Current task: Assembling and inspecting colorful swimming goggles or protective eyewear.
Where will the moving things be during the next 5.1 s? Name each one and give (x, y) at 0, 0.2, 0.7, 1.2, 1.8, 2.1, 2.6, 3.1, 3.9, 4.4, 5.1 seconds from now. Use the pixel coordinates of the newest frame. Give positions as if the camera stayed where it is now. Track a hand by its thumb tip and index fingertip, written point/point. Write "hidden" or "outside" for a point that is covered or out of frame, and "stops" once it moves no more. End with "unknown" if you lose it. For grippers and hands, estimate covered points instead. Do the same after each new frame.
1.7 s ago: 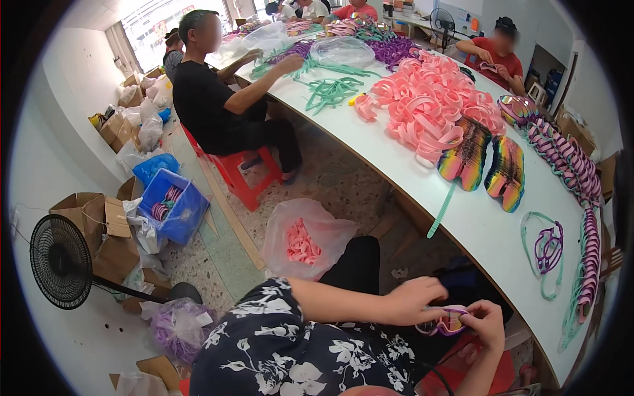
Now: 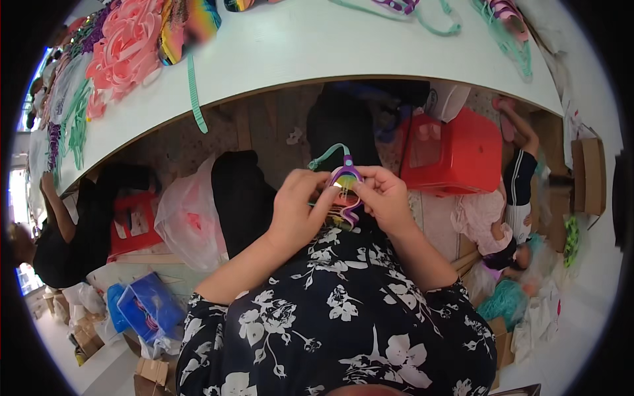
purple and pink goggles with green strap: (345, 196) (343, 197) (343, 192) (345, 188) (345, 194) (350, 190) (339, 157) (344, 188) (355, 195) stops
left hand: (333, 189)/(331, 174) (332, 187)/(329, 179) (333, 176)/(332, 176) (335, 167)/(333, 172) (335, 208)/(318, 206) (343, 203)/(328, 195) (309, 169)/(295, 154) (325, 170)/(327, 161) (351, 182)/(346, 180) (346, 187)/(340, 183) (340, 185)/(332, 183)
right hand: (353, 185)/(351, 171) (350, 186)/(349, 172) (354, 182)/(349, 173) (354, 164)/(355, 165) (347, 202)/(361, 187) (360, 202)/(366, 169) (362, 174)/(361, 132) (340, 215)/(362, 174) (357, 189)/(356, 181) (354, 195)/(349, 186) (354, 205)/(364, 168)

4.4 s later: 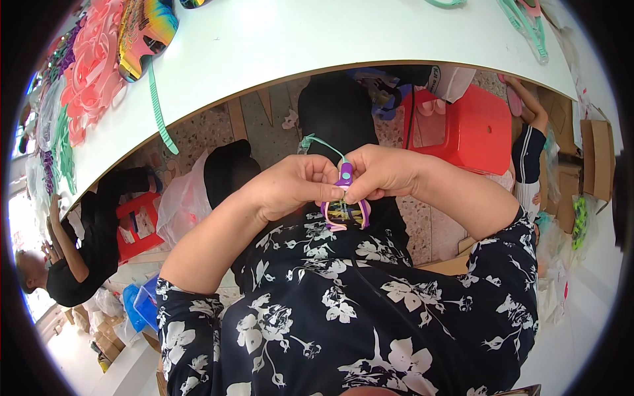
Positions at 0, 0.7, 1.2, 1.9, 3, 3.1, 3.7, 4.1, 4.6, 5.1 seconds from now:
purple and pink goggles with green strap: (347, 203) (349, 196) (348, 192) (321, 202) (323, 216) (323, 216) (329, 215) (333, 209) (327, 213) (325, 221)
left hand: (339, 193)/(333, 188) (334, 188)/(325, 185) (337, 196)/(325, 190) (314, 207)/(304, 179) (311, 242)/(304, 229) (314, 238)/(305, 228) (329, 226)/(320, 201) (326, 207)/(320, 195) (319, 239)/(315, 191) (321, 244)/(312, 204)
right hand: (348, 201)/(343, 189) (351, 209)/(360, 168) (351, 199)/(355, 160) (336, 224)/(342, 197) (339, 229)/(331, 207) (338, 227)/(332, 204) (336, 228)/(333, 198) (333, 223)/(330, 196) (342, 230)/(338, 194) (341, 238)/(335, 201)

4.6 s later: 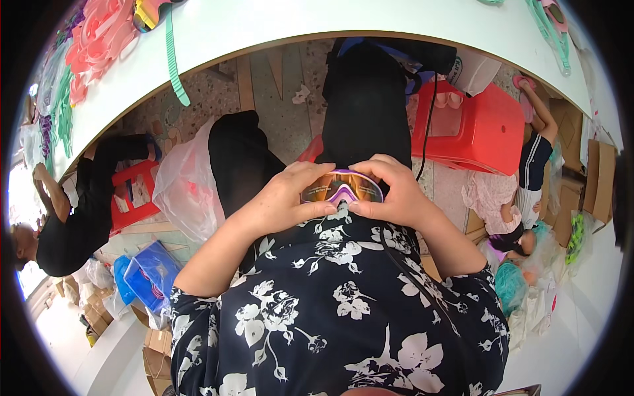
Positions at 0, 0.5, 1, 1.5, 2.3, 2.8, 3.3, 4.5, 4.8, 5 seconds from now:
purple and pink goggles with green strap: (342, 188) (339, 196) (346, 190) (344, 184) (355, 160) (357, 159) (360, 159) (369, 160) stops
left hand: (332, 215)/(331, 164) (333, 221)/(327, 177) (341, 211)/(333, 162) (332, 207)/(331, 157) (351, 163)/(342, 170) (356, 163)/(344, 160) (350, 169)/(343, 167) (358, 173)/(362, 128) (355, 182)/(362, 130) (358, 182)/(361, 133)
right hand: (356, 208)/(354, 170) (355, 215)/(350, 177) (355, 209)/(362, 162) (355, 196)/(363, 165) (359, 161)/(367, 153) (362, 159)/(370, 151) (366, 157)/(374, 151) (375, 150)/(380, 142) stops

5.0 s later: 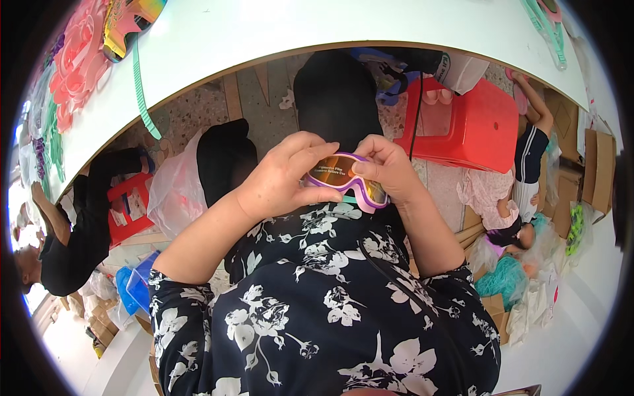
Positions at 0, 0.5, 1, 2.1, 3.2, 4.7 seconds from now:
purple and pink goggles with green strap: (348, 177) (348, 190) (332, 198) (321, 220) (338, 224) hidden
left hand: (337, 199)/(337, 148) (340, 207)/(338, 160) (326, 213)/(314, 181) (316, 245)/(304, 202) (312, 228)/(329, 188) (316, 173)/(312, 150)
right hand: (355, 165)/(357, 157) (346, 178)/(347, 169) (345, 223)/(352, 206) (334, 244)/(333, 195) (304, 168)/(277, 147) unknown

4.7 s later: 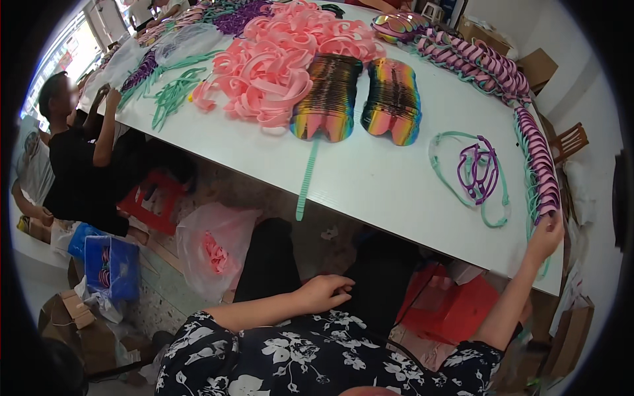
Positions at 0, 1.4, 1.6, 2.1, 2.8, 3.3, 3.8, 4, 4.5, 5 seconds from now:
purple and pink goggles with green strap: (548, 209) (549, 231) stops
rainbow mirrored lens: hidden (350, 169) (368, 204) (330, 280) (335, 276) (334, 273) (345, 268) (343, 271) (320, 285) (316, 287)
pink silicone goggle gasket: hidden (259, 55) (277, 118) (304, 262) (321, 273) (321, 273) (335, 275) (332, 276) (306, 285) (303, 287)
left hand: (348, 298)/(352, 282) (277, 64)/(278, 61) (276, 128)/(283, 126) (292, 246)/(313, 245) (314, 252)/(321, 257) (318, 252)/(323, 251) (326, 270)/(335, 250) (324, 273)/(335, 256) (310, 301)/(317, 266) (310, 306)/(318, 271)
right hand: (548, 215)/(557, 212) (360, 183)/(370, 158) (368, 224)/(381, 195) (336, 295)/(347, 275) (342, 292)/(355, 276) (339, 289)/(350, 272) (353, 285)/(361, 268) (348, 286)/(356, 271) (325, 301)/(334, 284) (321, 304)/(327, 286)

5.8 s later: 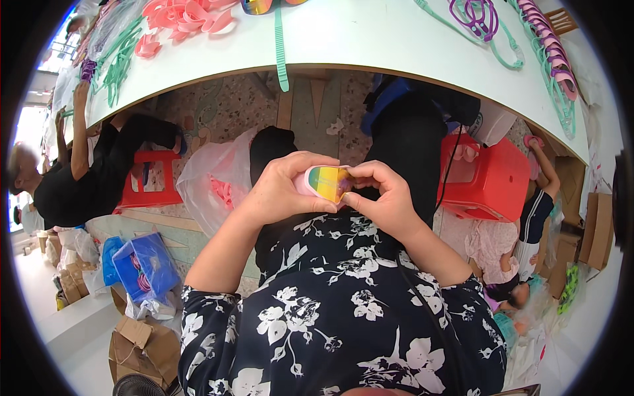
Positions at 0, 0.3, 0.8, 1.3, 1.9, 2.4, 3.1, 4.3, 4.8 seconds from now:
rainbow mirrored lens: (330, 183) (331, 186) (335, 196) (338, 191) (333, 170) (335, 173) (324, 181) (332, 193) (325, 183)
pink silicone goggle gasket: (318, 184) (320, 187) (331, 198) (333, 193) (327, 174) (327, 177) (320, 186) (328, 196) (329, 194)
left hand: (335, 213)/(334, 164) (337, 214)/(339, 168) (326, 229)/(334, 176) (329, 217)/(334, 169) (309, 179)/(307, 142) (319, 183)/(322, 147) (338, 210)/(328, 160) (329, 217)/(337, 173) (329, 207)/(330, 164)
right hand: (345, 197)/(350, 176) (350, 200)/(354, 177) (363, 192)/(350, 177) (361, 189)/(355, 172) (351, 204)/(361, 163) (351, 208)/(357, 167) (342, 216)/(348, 173) (359, 187)/(352, 184) (352, 204)/(350, 183)

